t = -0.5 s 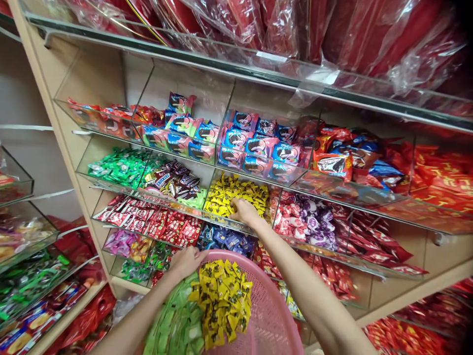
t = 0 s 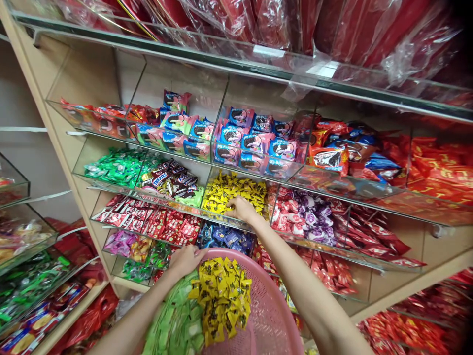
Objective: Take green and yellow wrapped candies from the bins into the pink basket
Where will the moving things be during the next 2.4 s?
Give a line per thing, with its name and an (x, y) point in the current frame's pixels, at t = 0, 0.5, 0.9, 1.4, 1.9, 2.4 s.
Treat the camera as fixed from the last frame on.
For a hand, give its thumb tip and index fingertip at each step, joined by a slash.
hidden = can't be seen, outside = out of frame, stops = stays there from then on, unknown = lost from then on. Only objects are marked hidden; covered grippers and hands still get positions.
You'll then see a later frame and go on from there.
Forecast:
pink plastic basket: (225, 310) (224, 302) (222, 290) (219, 296) (223, 297) (228, 291)
right hand: (225, 215)/(227, 207) (231, 204)/(232, 207) (232, 211)/(228, 207) (230, 218)/(230, 208) (245, 204)/(239, 204) (236, 212)/(232, 203)

